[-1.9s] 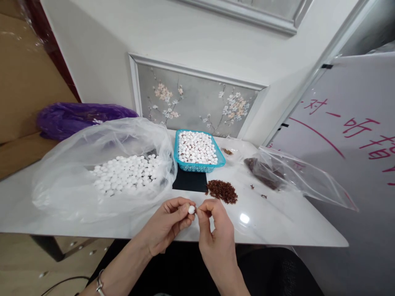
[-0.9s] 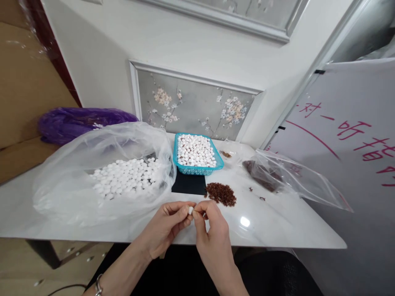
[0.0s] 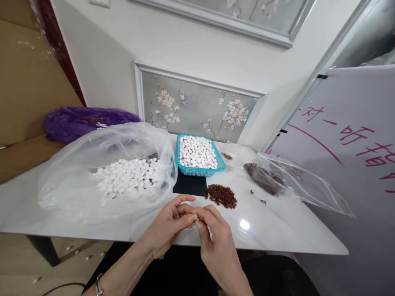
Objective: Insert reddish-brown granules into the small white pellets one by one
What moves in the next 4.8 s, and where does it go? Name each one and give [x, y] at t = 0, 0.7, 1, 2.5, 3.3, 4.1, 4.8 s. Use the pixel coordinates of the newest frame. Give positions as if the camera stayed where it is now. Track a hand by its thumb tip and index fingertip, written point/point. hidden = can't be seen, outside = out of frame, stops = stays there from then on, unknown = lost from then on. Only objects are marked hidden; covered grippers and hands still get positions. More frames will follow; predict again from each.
small white pellet: [196, 218] [197, 213] [199, 202] hidden hidden hidden hidden
left hand: [196, 217]/[195, 201] [197, 212]/[195, 199] [200, 200]/[202, 199] [149, 174]/[155, 176] [196, 210]/[198, 207] [196, 211]/[197, 209] [197, 212]/[198, 211]
right hand: [200, 220]/[188, 212] [206, 217]/[199, 202] [232, 207]/[226, 204] [233, 210]/[229, 206] [206, 215]/[200, 217] [208, 214]/[205, 221] [206, 215]/[201, 223]

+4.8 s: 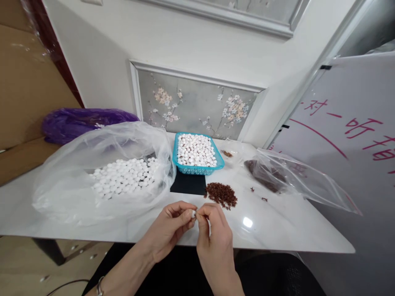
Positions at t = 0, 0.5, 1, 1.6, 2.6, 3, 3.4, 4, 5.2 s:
left hand: [194, 212]/[195, 210] [193, 209]/[196, 209] [196, 214]/[196, 200] [199, 215]/[196, 202] [194, 207]/[196, 210] [203, 156]/[195, 148] [151, 171]/[157, 173] [146, 179]/[153, 179] [181, 204]/[181, 199]
right hand: [203, 215]/[198, 223] [201, 213]/[196, 218] [201, 217]/[189, 211] [202, 219]/[191, 213] [232, 208]/[226, 208] [230, 209]/[226, 209] [230, 208]/[228, 208] [237, 210]/[234, 204] [219, 215]/[220, 208]

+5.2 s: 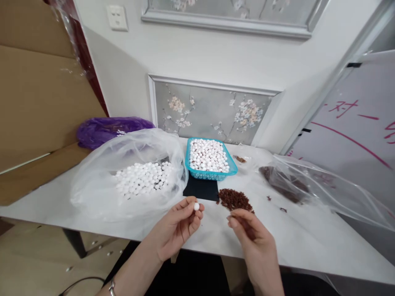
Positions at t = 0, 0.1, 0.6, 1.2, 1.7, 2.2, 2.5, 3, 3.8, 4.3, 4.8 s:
small white pellet: [196, 206] [198, 207] [199, 210] [201, 213] [202, 213] [202, 214] [202, 214] [204, 214] [203, 212] [202, 211] hidden
reddish-brown granule: [229, 217] [220, 216] [213, 219] [207, 218] [204, 217] hidden hidden hidden hidden hidden hidden
left hand: [195, 206]/[195, 202] [196, 207]/[198, 203] [198, 209]/[201, 208] [201, 210]/[200, 215] [202, 212]/[201, 213] [203, 214]/[201, 214] [203, 215]/[200, 215] [206, 215]/[203, 206] [208, 219]/[204, 211] [203, 211]/[202, 207] [211, 158]/[203, 150]
right hand: [233, 221]/[233, 214] [223, 222]/[221, 218] [216, 220]/[216, 222] [211, 215]/[210, 223] [209, 216]/[208, 226] [206, 216]/[208, 225] [207, 214]/[208, 224] [208, 220]/[198, 206] [210, 222]/[200, 221] [222, 222]/[216, 205] [251, 219]/[247, 221]

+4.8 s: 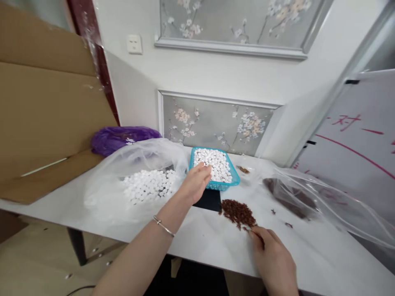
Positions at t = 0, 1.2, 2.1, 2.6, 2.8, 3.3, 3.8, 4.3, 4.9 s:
reddish-brown granule: hidden hidden [217, 234] [214, 233] [210, 231] [209, 231] [208, 231] [206, 232] hidden
left hand: [214, 168]/[207, 160] [156, 184]/[160, 181] [208, 225]/[210, 221] [205, 223]/[207, 221] [203, 223]/[208, 220] [203, 224]/[207, 223] [203, 224]/[205, 225] [203, 225]/[204, 224] [204, 229]/[204, 226]
right hand: [255, 232]/[251, 234] [220, 235]/[214, 235] [219, 238]/[216, 232] [218, 236]/[217, 235] [212, 234]/[211, 234] [212, 234]/[211, 233] [213, 230]/[211, 235] [210, 232]/[209, 239] [207, 232]/[207, 240]

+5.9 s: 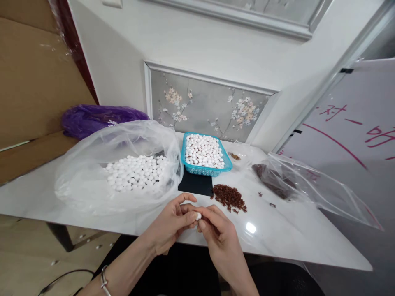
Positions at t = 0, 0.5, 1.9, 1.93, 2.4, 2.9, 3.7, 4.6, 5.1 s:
small white pellet: [199, 215] [201, 218] [205, 200] [205, 196] hidden hidden hidden hidden hidden
left hand: [200, 214]/[196, 204] [202, 216]/[196, 203] [204, 203]/[206, 198] [204, 196]/[207, 191] [199, 146]/[194, 138] [136, 173]/[142, 170] [174, 183]/[176, 176] [192, 205]/[194, 202] [192, 207]/[194, 205]
right hand: [201, 220]/[191, 208] [203, 219]/[192, 212] [213, 219]/[204, 211] [213, 219]/[204, 211] [217, 219]/[206, 214] [212, 227]/[202, 223] [243, 209]/[236, 205] [206, 205]/[202, 211] [199, 206]/[199, 213]

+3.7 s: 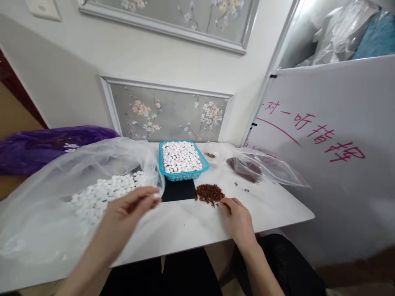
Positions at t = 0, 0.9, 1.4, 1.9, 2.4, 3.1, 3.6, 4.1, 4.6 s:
left hand: [156, 200]/[157, 192] [178, 216]/[179, 212] [179, 217]/[180, 215] [179, 218]/[180, 215] [181, 219]/[181, 216] [181, 219]/[180, 209] [182, 221]/[180, 214] stops
right hand: [225, 204]/[219, 203] [191, 211]/[188, 218] [185, 214]/[186, 221] [188, 215]/[186, 223] [186, 216]/[186, 224] [186, 222]/[174, 216] [187, 223]/[176, 218] [187, 221]/[175, 221] [187, 219]/[175, 219]

